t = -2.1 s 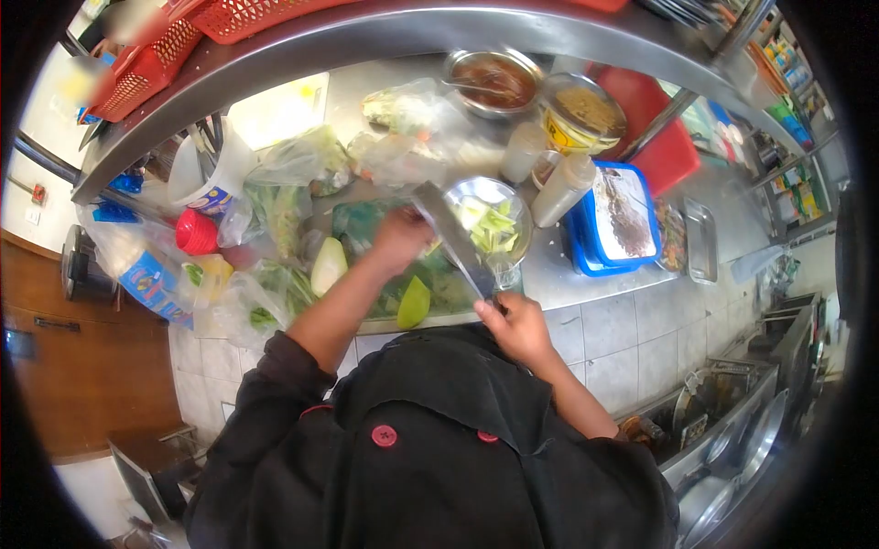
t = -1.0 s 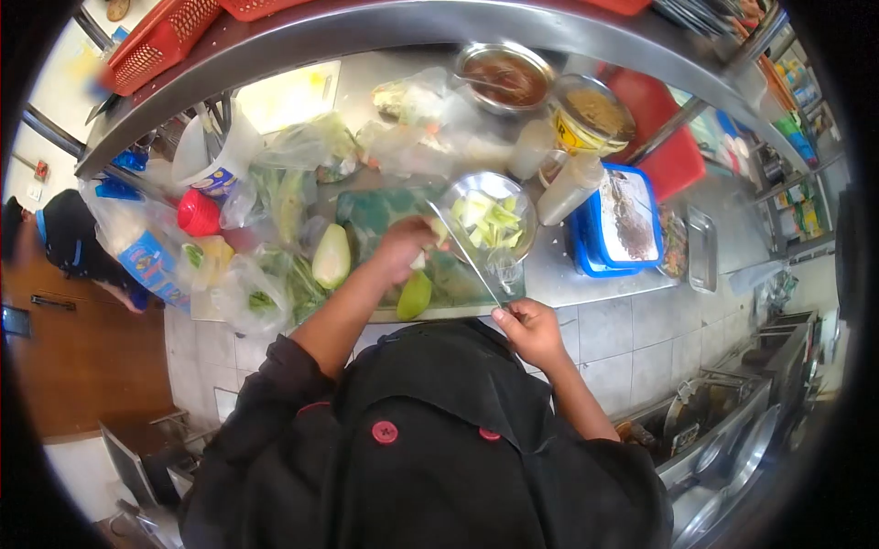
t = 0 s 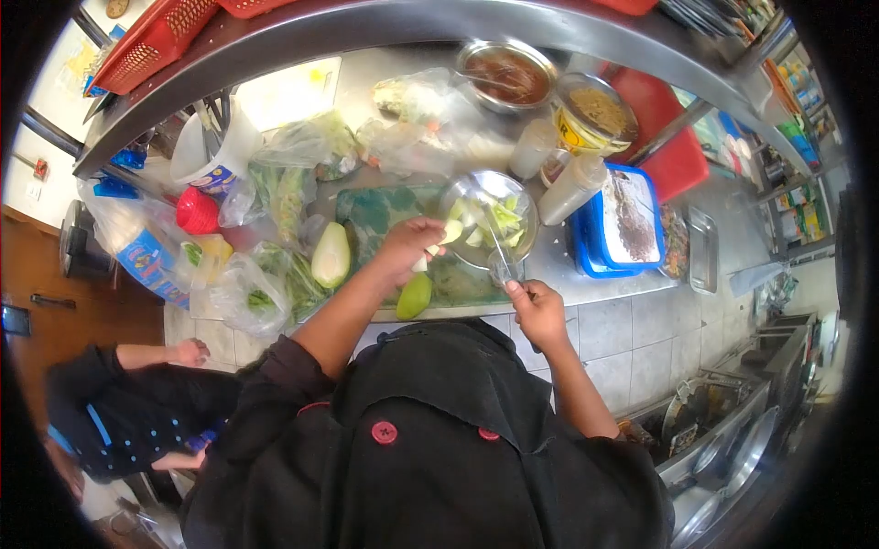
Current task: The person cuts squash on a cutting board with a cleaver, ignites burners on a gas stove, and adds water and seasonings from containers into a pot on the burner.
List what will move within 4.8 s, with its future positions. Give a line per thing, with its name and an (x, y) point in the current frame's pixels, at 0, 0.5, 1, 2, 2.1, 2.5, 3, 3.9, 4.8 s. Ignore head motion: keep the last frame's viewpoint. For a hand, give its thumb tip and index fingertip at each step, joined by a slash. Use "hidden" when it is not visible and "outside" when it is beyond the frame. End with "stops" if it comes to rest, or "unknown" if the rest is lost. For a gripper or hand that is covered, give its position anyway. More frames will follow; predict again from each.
steel cleaver: (499, 250) (500, 224) (496, 218) stops
bunch of pale squash pieces: (439, 240) (381, 244) (381, 235) (424, 232) (451, 246) (471, 230) (487, 201) (491, 197) (443, 183)
left hand: (441, 229)/(445, 224) (381, 214)/(388, 207) (357, 207)/(388, 208) (432, 242)/(423, 227) (457, 254)/(452, 233) (454, 200)/(453, 181) (343, 78)/(335, 76) (452, 162)/(441, 155) (378, 148)/(382, 157)
right hand: (509, 283)/(514, 298) (514, 253)/(520, 263) (564, 215)/(518, 217) (473, 211)/(438, 229) (460, 209)/(422, 222) (491, 195)/(463, 201) (492, 184)/(480, 174) (489, 176)/(481, 172) (423, 204)/(416, 186)

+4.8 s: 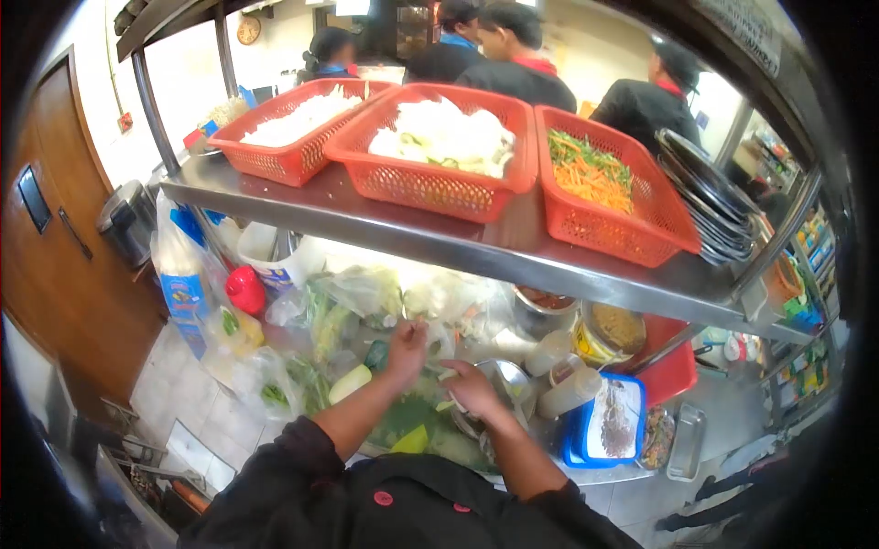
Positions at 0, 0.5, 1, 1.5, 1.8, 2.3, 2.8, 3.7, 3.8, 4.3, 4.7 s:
steel cleaver: (500, 401) (500, 401) (500, 401) (500, 401) (500, 401) (500, 401) (506, 405) (511, 401) (509, 404) (498, 417) (440, 427)
bunch of pale squash pieces: (465, 369) (445, 357) hidden hidden hidden hidden hidden hidden hidden hidden hidden
green squash wedge: (411, 441) (411, 441) (411, 441) (411, 441) (411, 441) (411, 441) (413, 440) (404, 427) (403, 428) (416, 417) (420, 426)
clear bag of mixed vegetables: (429, 329) (439, 310) (438, 302) (426, 306) (392, 310) (376, 314) (379, 334) stops
left hand: (422, 323)/(423, 331) (436, 333)/(435, 339) (432, 312)/(432, 320) (410, 274)/(410, 274) (361, 272)/(362, 265) (344, 284)/(345, 280) (409, 455)/(415, 424) (405, 425)/(422, 417) (392, 406)/(426, 425) (410, 400)/(431, 408) (417, 412)/(420, 410)
right hand: (444, 381)/(442, 363) (446, 330)/(442, 331) (442, 313)/(434, 317) (485, 321)/(478, 313) (540, 404)/(534, 399) (493, 442)/(494, 439) (504, 460)/(512, 442) (516, 465)/(519, 456) (513, 468)/(516, 464) (496, 469)/(500, 461) (461, 477)/(465, 465)

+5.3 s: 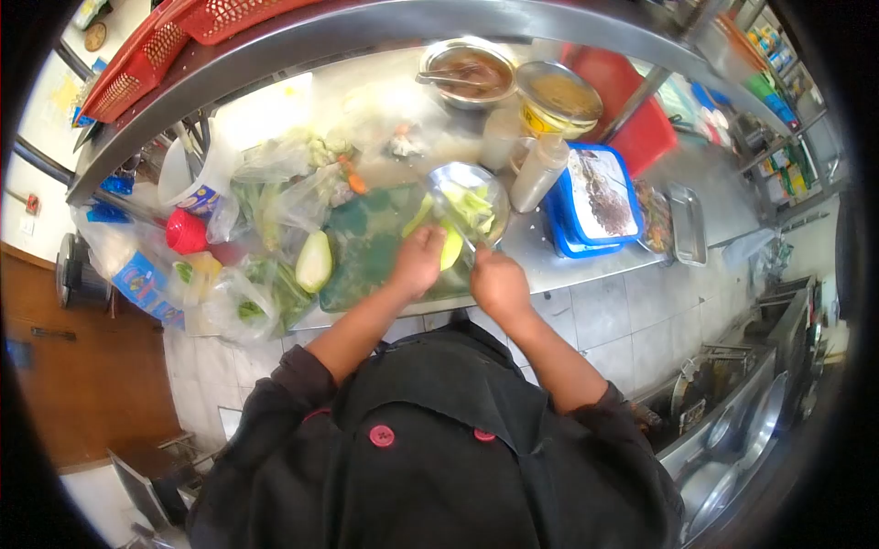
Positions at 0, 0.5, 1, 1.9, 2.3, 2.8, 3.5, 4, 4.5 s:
steel cleaver: (453, 220) (470, 234) (544, 247) (402, 268) (394, 261) (396, 266) (385, 263) (387, 269) (387, 275)
green squash wedge: (449, 246) (389, 234) (370, 262) (381, 264) (383, 263) (385, 267) (385, 273) stops
left hand: (438, 230)/(441, 233) (397, 241)/(387, 217) (399, 222)/(403, 186) (381, 275)/(375, 256) (380, 275)/(375, 257) (382, 277)/(376, 264) (380, 279)/(376, 263) (378, 280)/(375, 266) (379, 288)/(374, 270)
right hand: (481, 263)/(483, 253) (520, 276)/(510, 255) (585, 284)/(581, 266) (443, 298)/(446, 295) (439, 293)/(440, 289) (431, 296)/(432, 290) (418, 288)/(423, 282) (420, 296)/(420, 290) (423, 309)/(425, 302)

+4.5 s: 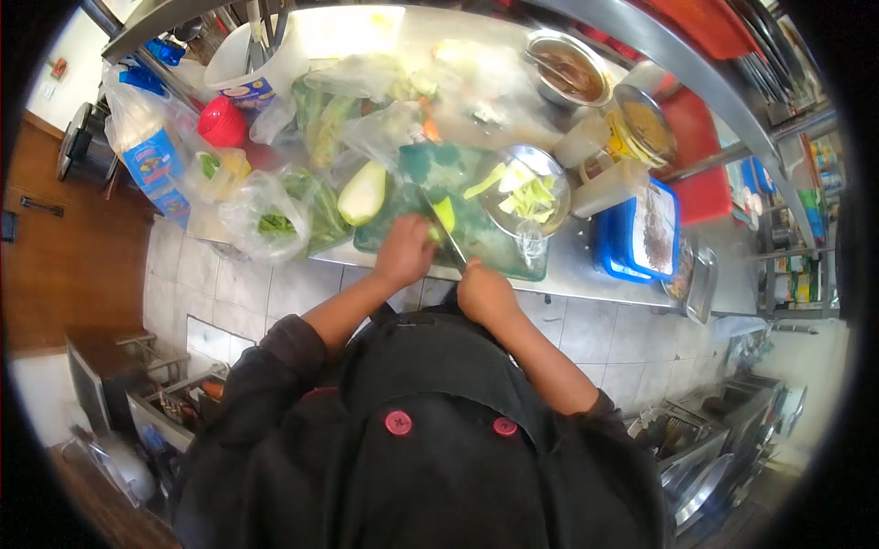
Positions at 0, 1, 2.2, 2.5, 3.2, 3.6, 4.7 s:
steel cleaver: (445, 232) (473, 241) (453, 202) stops
green squash wedge: (433, 235) (398, 212) stops
bunch of green squash slices: (445, 213) (396, 171) (501, 188) (511, 181) (551, 133) (526, 88) hidden
clear bag of mixed vegetables: (389, 130) (389, 130) (375, 98) (358, 127) stops
left hand: (428, 243)/(430, 223) (396, 167)/(404, 158) (343, 39)/(346, 37) (492, 87)/(500, 47) (519, 82)/(507, 81) (505, 95)/(498, 97) (356, 63)/(355, 67)
right hand: (470, 278)/(471, 271) (494, 303)/(487, 280) (518, 165)/(492, 160) (526, 167)/(509, 158) (543, 130)/(546, 113) (520, 82)/(522, 80) (491, 212)/(492, 204)

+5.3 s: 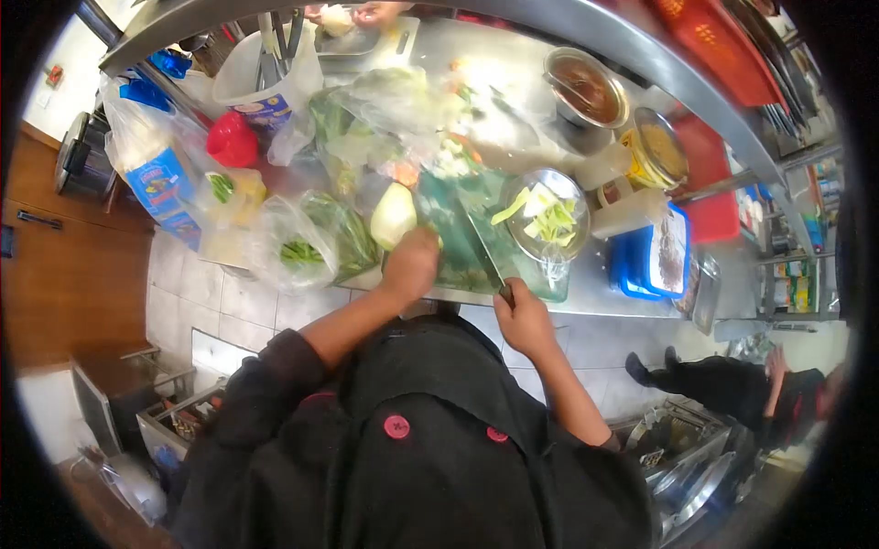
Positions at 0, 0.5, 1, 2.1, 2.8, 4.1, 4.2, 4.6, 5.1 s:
steel cleaver: (483, 251) (465, 266) (460, 259) (505, 268) (498, 271) hidden hidden hidden hidden
left hand: (432, 245)/(434, 234) (434, 246)/(438, 236) (434, 246)/(435, 239) (441, 248)/(441, 227) (424, 296)/(421, 283) (486, 466)/(489, 464) (513, 464)/(514, 461) (612, 443)/(612, 439) (659, 459)/(658, 455)
right hand: (502, 296)/(507, 285) (485, 320)/(497, 314) (474, 297)/(485, 296) (514, 316)/(519, 298) (682, 198)/(654, 162) unknown

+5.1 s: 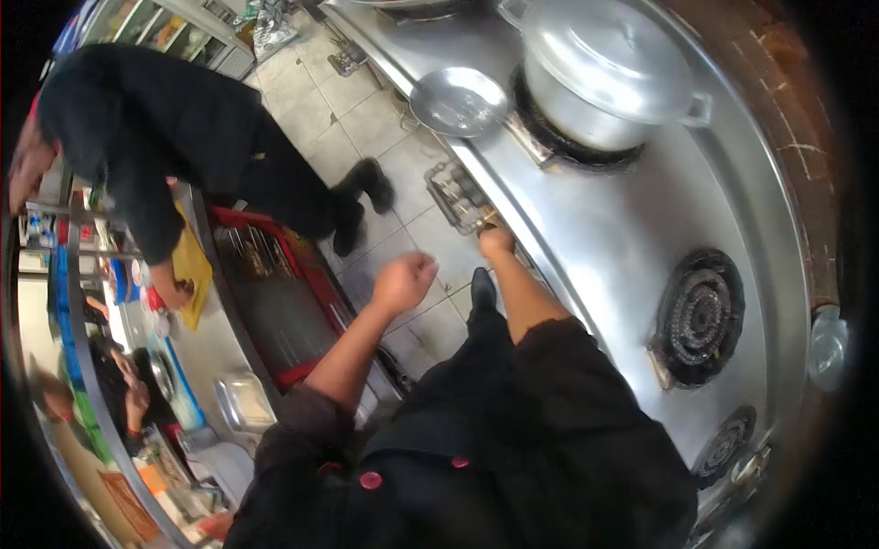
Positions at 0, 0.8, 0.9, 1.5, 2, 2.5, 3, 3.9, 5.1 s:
thin wire lighting rod: hidden (465, 62) (457, 47) (431, 28) (433, 22) (469, 47) (581, 200) (534, 192) (573, 205)
gas valve handle: (460, 202) (451, 192) (452, 202) (453, 196) stops
gas valve handle: (343, 63) (343, 63) (343, 63) (343, 63) (343, 63) (343, 63) (343, 63) (335, 58) (337, 43)
left hand: (436, 262)/(430, 260) (444, 186)/(434, 187) (452, 182)/(438, 190) (457, 193)/(447, 209) (454, 186)/(451, 201) (461, 206)/(451, 206) (463, 212)/(460, 204) (335, 54)/(332, 57) (360, 66)/(362, 63)
right hand: (482, 228)/(489, 231) (512, 93)/(506, 104) (482, 65)/(479, 73) (442, 38)/(442, 40) (440, 27)/(439, 30) (502, 85)/(502, 90) (590, 245)/(587, 246) (579, 223)/(576, 224) (562, 258)/(559, 255)

